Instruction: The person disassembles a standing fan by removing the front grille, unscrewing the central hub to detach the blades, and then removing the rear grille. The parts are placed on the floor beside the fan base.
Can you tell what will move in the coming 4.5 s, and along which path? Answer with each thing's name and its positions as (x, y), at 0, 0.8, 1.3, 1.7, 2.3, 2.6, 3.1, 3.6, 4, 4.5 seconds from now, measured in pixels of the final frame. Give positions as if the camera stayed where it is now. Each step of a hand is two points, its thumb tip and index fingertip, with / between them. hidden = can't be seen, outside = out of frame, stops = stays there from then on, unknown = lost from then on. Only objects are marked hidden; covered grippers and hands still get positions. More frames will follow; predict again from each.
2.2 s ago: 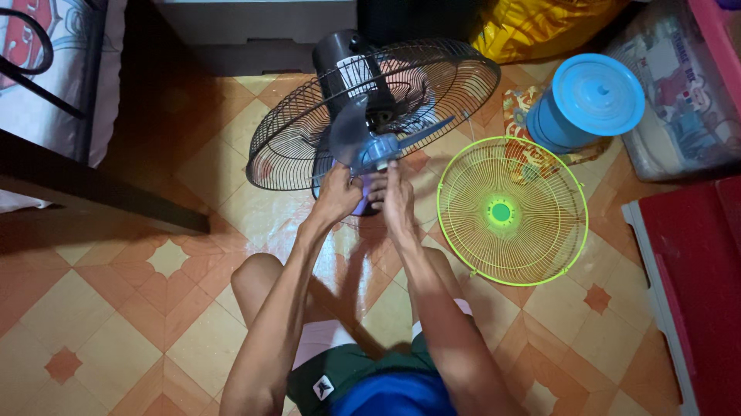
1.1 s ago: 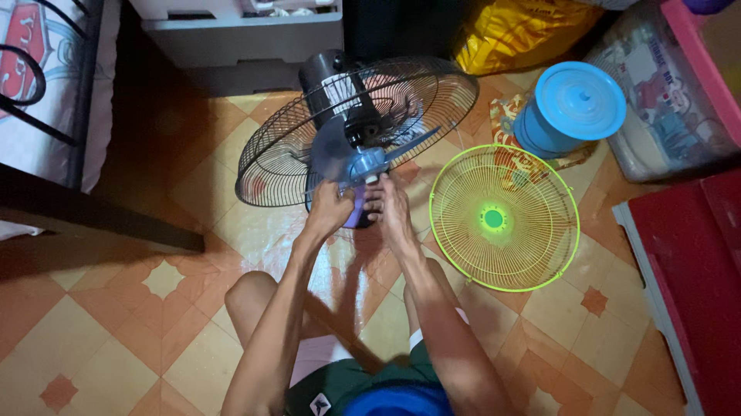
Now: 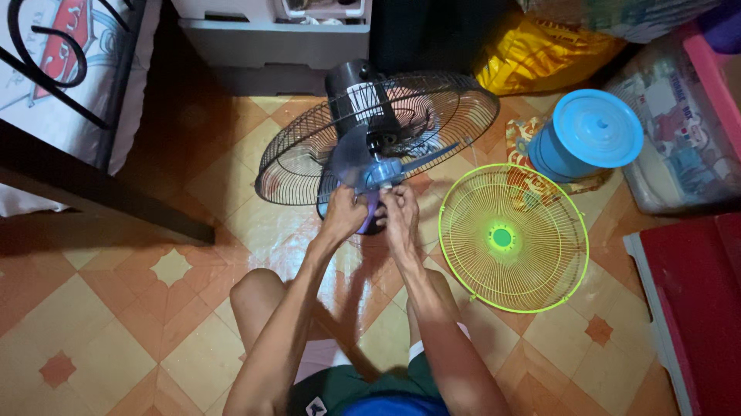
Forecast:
translucent blue fan blade: (383, 172) (376, 169) (378, 169) (380, 171) (384, 170) (385, 171) (382, 173) (391, 197) (430, 237) (521, 238)
small white hub cap: (386, 188) (379, 187) (381, 187) (383, 188) (385, 187) (386, 187) (380, 190) (417, 234) (464, 250) (514, 266)
left hand: (360, 198)/(361, 187) (360, 189)/(355, 176) (361, 189)/(359, 170) (364, 191)/(361, 167) (370, 191)/(367, 166) (371, 191)/(369, 163) (368, 193)/(365, 163) (375, 217)/(375, 188) (401, 254)/(432, 231) (470, 279)/(470, 278)
right hand: (390, 189)/(387, 190) (386, 186)/(378, 190) (381, 190)/(374, 196) (393, 189)/(378, 194) (390, 192)/(381, 194) (396, 190)/(381, 199) (394, 194)/(388, 191) (425, 213)/(408, 221) (442, 236)/(423, 232) (527, 250)/(515, 247)

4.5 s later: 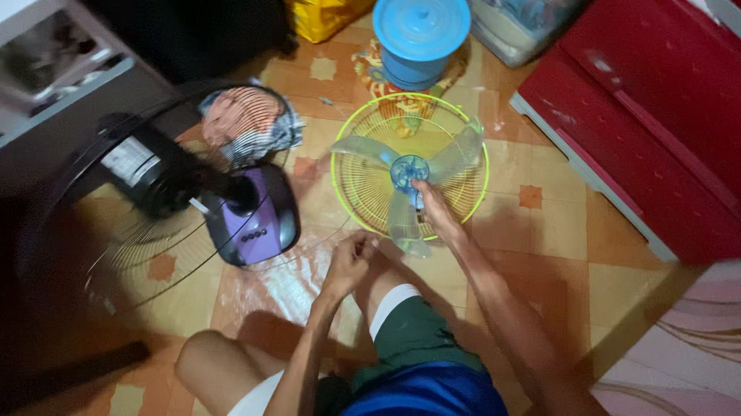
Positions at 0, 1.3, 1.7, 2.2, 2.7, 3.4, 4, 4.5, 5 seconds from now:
black wire rear grille: (179, 199) (179, 199) (179, 199) (179, 199) (179, 199) (147, 174) (139, 173) stops
black plastic lock nut: (188, 199) (188, 199) (188, 199) (188, 199) (188, 199) (156, 183) (154, 182) (159, 178) (157, 174)
left hand: (373, 242)/(376, 240) (366, 219)/(372, 221) (308, 237)/(318, 235) (214, 260)/(232, 254) (32, 299)/outside (44, 227)/(26, 180) (36, 229)/(28, 195) (41, 237)/(25, 199) (43, 238)/(23, 194)
right hand: (417, 182)/(411, 183) (429, 182)/(424, 182) (417, 192)/(416, 190) (325, 185)/(312, 190) (214, 171)/(214, 187) (187, 163)/(185, 194) (188, 163)/(180, 181) (185, 172)/(191, 174) (178, 182)/(210, 160)

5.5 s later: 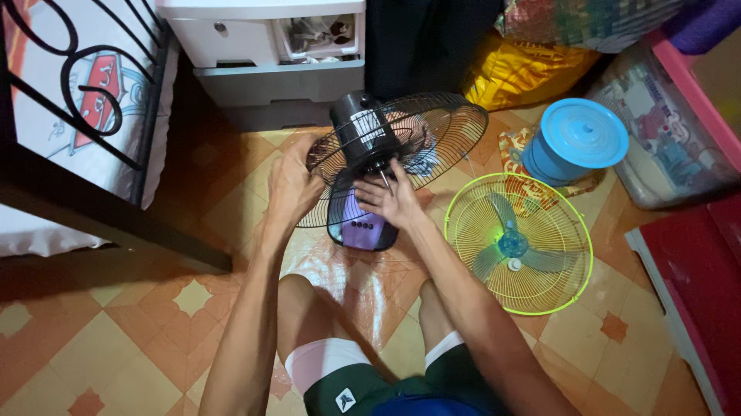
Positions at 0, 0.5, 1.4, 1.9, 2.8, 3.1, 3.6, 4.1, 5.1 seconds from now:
left hand: (311, 171)/(321, 140) (313, 172)/(323, 140) (302, 173)/(313, 144) (305, 174)/(313, 149) stops
right hand: (396, 159)/(365, 178) (397, 162)/(371, 170) (396, 158)/(372, 174) (376, 172)/(396, 167) (394, 157)/(381, 172) (372, 167)/(390, 167) (397, 160)/(373, 175) (367, 171)/(395, 160) (394, 162)/(368, 178)

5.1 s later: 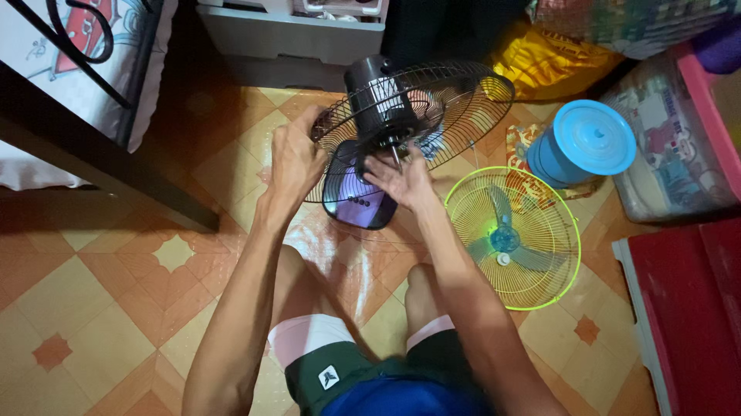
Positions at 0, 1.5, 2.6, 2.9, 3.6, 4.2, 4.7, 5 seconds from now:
black wire rear grille: (397, 132) (402, 134) (407, 132) (407, 132) (406, 128) (394, 129) (394, 156) (397, 176)
black plastic lock nut: (393, 141) (396, 142) (397, 144) (398, 144) (398, 142) (392, 145) (466, 275) (500, 334)
left hand: (313, 143)/(326, 111) (311, 153)/(319, 120) (311, 154)/(322, 117) (314, 154)/(322, 116) (307, 154)/(316, 120) (289, 162)/(307, 124) (292, 170)/(303, 153) (299, 194)/(305, 186)
right hand: (410, 139)/(380, 151) (413, 141)/(395, 150) (411, 155)/(401, 153) (417, 156)/(407, 150) (416, 152)/(405, 155) (407, 147)/(397, 147) (423, 173)/(416, 168) (404, 193)/(419, 181)

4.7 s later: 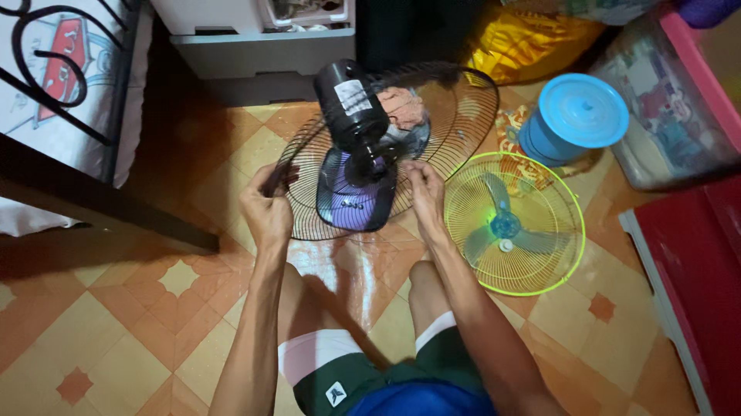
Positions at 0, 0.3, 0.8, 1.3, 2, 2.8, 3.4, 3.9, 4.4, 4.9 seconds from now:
translucent blue fan blade: (505, 225) (505, 225) (505, 225) (505, 225) (505, 225) (621, 318) (574, 279) (527, 240) (510, 234) (510, 234)
small white hub cap: (506, 245) (506, 245) (506, 245) (506, 245) (506, 245) (613, 337) (584, 302) (551, 264) (583, 266) (583, 266)
black wire rear grille: (380, 156) (385, 174) (426, 185) (462, 203) (455, 197) (452, 204) (504, 239) (511, 241) (508, 234) (508, 234)
neon green front grille: (511, 223) (511, 223) (511, 223) (511, 223) (502, 223) (620, 318) (573, 278) (529, 239) stops
black plastic lock nut: (471, 265) (513, 320) (570, 393) (570, 393) (570, 393) (570, 393) (570, 393) (570, 393) (570, 393) (575, 398)
left hand: (282, 183)/(290, 165) (292, 206)/(297, 197) (341, 248)/(344, 227) (381, 244)/(381, 230) (395, 243)/(400, 225) (403, 235)/(407, 223) (455, 243)/(463, 259) (445, 240)/(451, 259) (456, 261)/(460, 267) (510, 338)/(506, 336)
right hand: (411, 169)/(404, 165) (396, 192)/(409, 178) (472, 215)/(475, 206) (585, 286)/(596, 279) (510, 291)/(505, 285) (555, 378)/(554, 371) (529, 356)/(526, 349) (499, 312)/(500, 310) (513, 317)/(500, 306) (588, 402)/(606, 407)

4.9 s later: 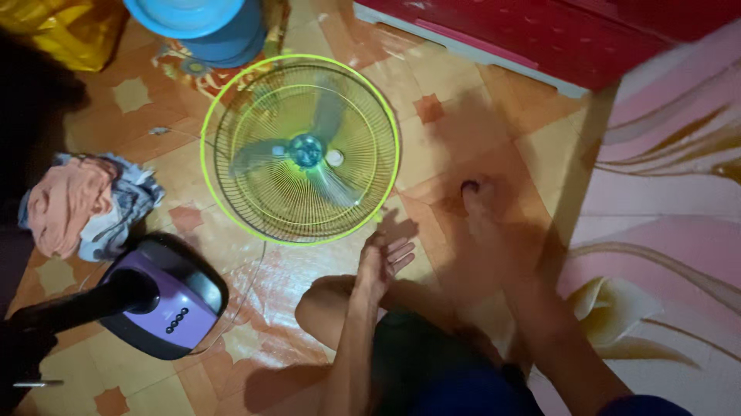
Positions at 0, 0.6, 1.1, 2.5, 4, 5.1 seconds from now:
translucent blue fan blade: (306, 150) (306, 150) (306, 150) (306, 150) (354, 158) (472, 148)
small white hub cap: (335, 157) (335, 157) (335, 157) (335, 157) (377, 150) (489, 166)
neon green front grille: (301, 150) (301, 150) (301, 150) (288, 157) (355, 158) (472, 148)
black plastic lock nut: (470, 188) (454, 195) (355, 156) (322, 187) (371, 200) (442, 179)
left hand: (383, 235)/(385, 229) (364, 235)/(372, 235) (350, 234)/(359, 234) (257, 243)/(244, 245) (276, 231)/(285, 226) (291, 233)/(313, 233)
right hand: (475, 185)/(486, 172) (454, 207)/(461, 198) (366, 169)/(365, 156) (362, 144)/(369, 123) (442, 169)/(448, 161) (498, 219)/(499, 220)

